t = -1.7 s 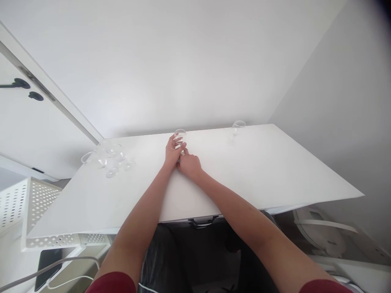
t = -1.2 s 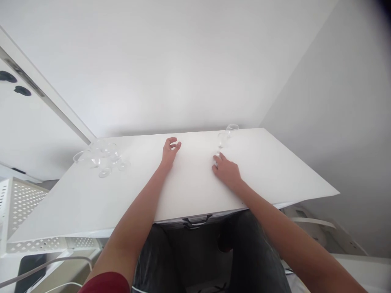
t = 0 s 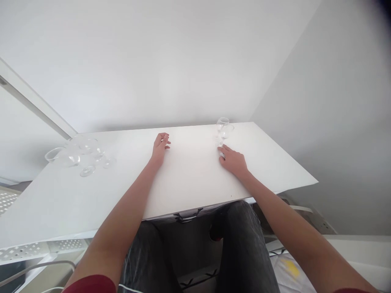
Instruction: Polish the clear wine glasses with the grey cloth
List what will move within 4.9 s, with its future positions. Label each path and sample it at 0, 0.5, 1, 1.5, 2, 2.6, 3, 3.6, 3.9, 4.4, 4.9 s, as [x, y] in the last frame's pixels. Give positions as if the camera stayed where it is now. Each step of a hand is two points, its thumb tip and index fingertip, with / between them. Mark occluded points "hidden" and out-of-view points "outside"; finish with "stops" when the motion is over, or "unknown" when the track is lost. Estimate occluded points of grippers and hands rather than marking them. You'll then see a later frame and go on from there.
clear wine glass: [97, 151] [97, 151] [97, 151] [94, 153] [121, 145] [155, 140] [164, 138] [166, 138] [168, 137] [165, 138] [164, 140]
grey cloth: hidden hidden hidden hidden hidden [183, 133] [175, 144] [176, 141] [181, 139] [180, 141] [176, 143]
left hand: [167, 136]/[169, 137] [164, 135]/[165, 137] [120, 144]/[114, 145] [95, 160]/[92, 161] [114, 147]/[115, 141] [159, 135]/[159, 129] [168, 136]/[171, 133] [172, 137]/[174, 133] [172, 137]/[173, 132] [169, 136]/[172, 132] [164, 134]/[167, 133]
right hand: [223, 156]/[219, 148] [222, 156]/[222, 148] [198, 154]/[198, 153] [196, 153]/[197, 152] [196, 152]/[196, 150] [186, 137]/[194, 140] [172, 149]/[176, 131] [178, 149]/[176, 130] [183, 145]/[184, 127] [182, 146]/[180, 129] [180, 150]/[174, 134]

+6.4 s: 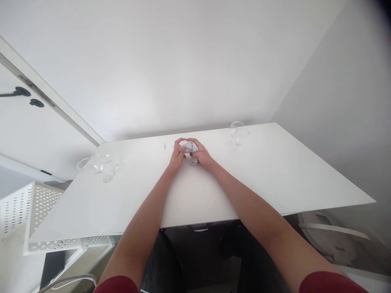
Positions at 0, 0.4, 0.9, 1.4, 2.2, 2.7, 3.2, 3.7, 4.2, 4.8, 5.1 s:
clear wine glass: [180, 146] [181, 147] [186, 147] [196, 149] [187, 140] [194, 147] [196, 146] [198, 147] [197, 146] [199, 148] [195, 146]
grey cloth: [191, 151] [191, 149] [196, 145] [204, 145] [198, 144] [198, 140] [199, 138] [199, 141] [200, 142] [203, 143] [191, 148]
left hand: [184, 145]/[185, 140] [188, 147]/[186, 141] [188, 146]/[187, 141] [185, 145]/[194, 152] [182, 147]/[186, 148] [193, 156]/[192, 158] stops
right hand: [194, 156]/[187, 141] [192, 154]/[189, 140] [190, 147]/[193, 138] [199, 141]/[203, 137] [202, 140]/[199, 141] [196, 143]/[198, 138] [197, 144]/[200, 137] [206, 135]/[202, 137] [190, 149]/[197, 140] [204, 137]/[203, 139] [194, 141]/[192, 146]

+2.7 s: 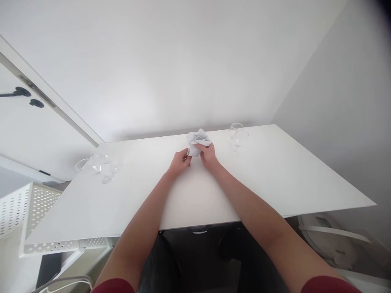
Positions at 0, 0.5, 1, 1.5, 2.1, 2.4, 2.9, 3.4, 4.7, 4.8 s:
clear wine glass: [194, 148] [196, 147] [197, 148] [197, 147] [198, 149] [195, 147] [205, 137] [177, 150] [183, 151] [183, 151]
grey cloth: [198, 142] [199, 139] [199, 142] [200, 143] [203, 144] [191, 149] [199, 146] [183, 162] stops
left hand: [193, 157]/[191, 160] [193, 156]/[190, 161] [194, 157]/[195, 160] [193, 158]/[192, 160] [194, 158]/[194, 162] [194, 157]/[192, 161] [179, 146]/[180, 144] [180, 144]/[181, 142] [179, 145]/[189, 145] [181, 145]/[190, 145]
right hand: [196, 144]/[198, 139] [197, 145]/[200, 139] [206, 137]/[202, 139] [190, 150]/[197, 141] [204, 138]/[203, 140] [194, 143]/[192, 147] [200, 138]/[197, 142] [178, 161]/[181, 160] [185, 155]/[182, 157] [183, 156]/[182, 160]

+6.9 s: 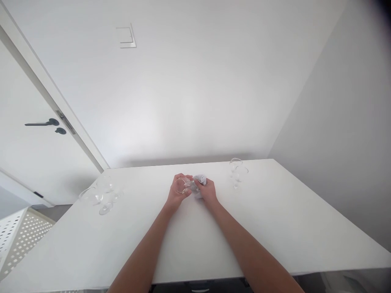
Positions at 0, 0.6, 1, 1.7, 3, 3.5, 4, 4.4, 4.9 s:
clear wine glass: [183, 185] [174, 179] [184, 183] [224, 171] stops
clear wine glass: [95, 198] [95, 198] [95, 198] [95, 198] [95, 198] [97, 202] [103, 207] [158, 206] [172, 195]
grey cloth: [199, 185] [196, 191] hidden hidden [212, 190] [212, 190] [211, 190] [217, 193] [194, 198]
left hand: [192, 191]/[186, 179] [182, 181]/[179, 177] [191, 187]/[187, 180] [194, 209]/[184, 219] [108, 215]/[113, 219] [86, 215]/[96, 203] [98, 212]/[108, 206] [153, 201]/[156, 196] [181, 196]/[178, 188]
right hand: [194, 181]/[195, 182] [194, 190]/[194, 186] [190, 205]/[184, 197] [217, 190]/[218, 181] [215, 194]/[214, 192] [216, 195]/[213, 193] [215, 195]/[212, 194] [215, 190]/[213, 189] [195, 197]/[198, 191]

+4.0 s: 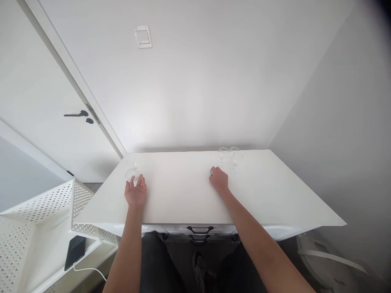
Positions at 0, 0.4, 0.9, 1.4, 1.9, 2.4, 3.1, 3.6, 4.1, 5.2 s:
clear wine glass: [133, 177] [172, 178] [182, 171] [183, 170] [182, 171] [183, 170] [183, 172] [186, 170] [182, 172] [186, 173]
grey cloth: [212, 172] [216, 173] [198, 175] [190, 176] [193, 176] [189, 174] [190, 176] [194, 174] [191, 176] [194, 176]
left hand: [129, 181]/[134, 178] [168, 175]/[169, 173] [188, 173]/[186, 168] [186, 172]/[185, 166] [189, 173]/[184, 168] [190, 175]/[186, 168] [187, 172]/[185, 168] [192, 175]/[190, 169] [186, 171]/[184, 169] [193, 176]/[189, 169]
right hand: [215, 175]/[213, 174] [214, 171]/[213, 170] [199, 174]/[202, 170] [190, 185]/[186, 177] [199, 181]/[194, 176] [193, 185]/[188, 173] [193, 184]/[191, 174] [198, 180]/[195, 179] [197, 184]/[193, 174] [193, 179]/[191, 173]

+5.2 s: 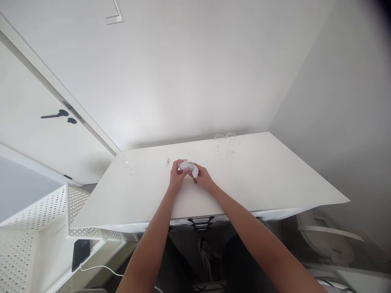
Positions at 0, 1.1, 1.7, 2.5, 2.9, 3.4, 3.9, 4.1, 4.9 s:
clear wine glass: [180, 166] [183, 165] [203, 159] [179, 161] [182, 161] [180, 161] [185, 162] [187, 165] [175, 162]
grey cloth: [189, 168] [196, 165] [211, 159] [204, 157] [198, 162] [195, 163] [195, 167] [197, 165] [193, 171]
left hand: [188, 169]/[184, 162] [188, 169]/[184, 161] [183, 165]/[190, 167] [184, 168]/[185, 166] [189, 170]/[185, 170] [183, 165]/[183, 169] [185, 167]/[185, 170] [185, 167]/[185, 169] [181, 167]/[177, 167]
right hand: [189, 172]/[186, 165] [192, 167]/[190, 167] [213, 155]/[210, 158] [214, 155]/[209, 153] [202, 160]/[200, 158] [199, 164]/[202, 152] [199, 164]/[201, 153] [203, 164]/[204, 153] [197, 166]/[195, 162]

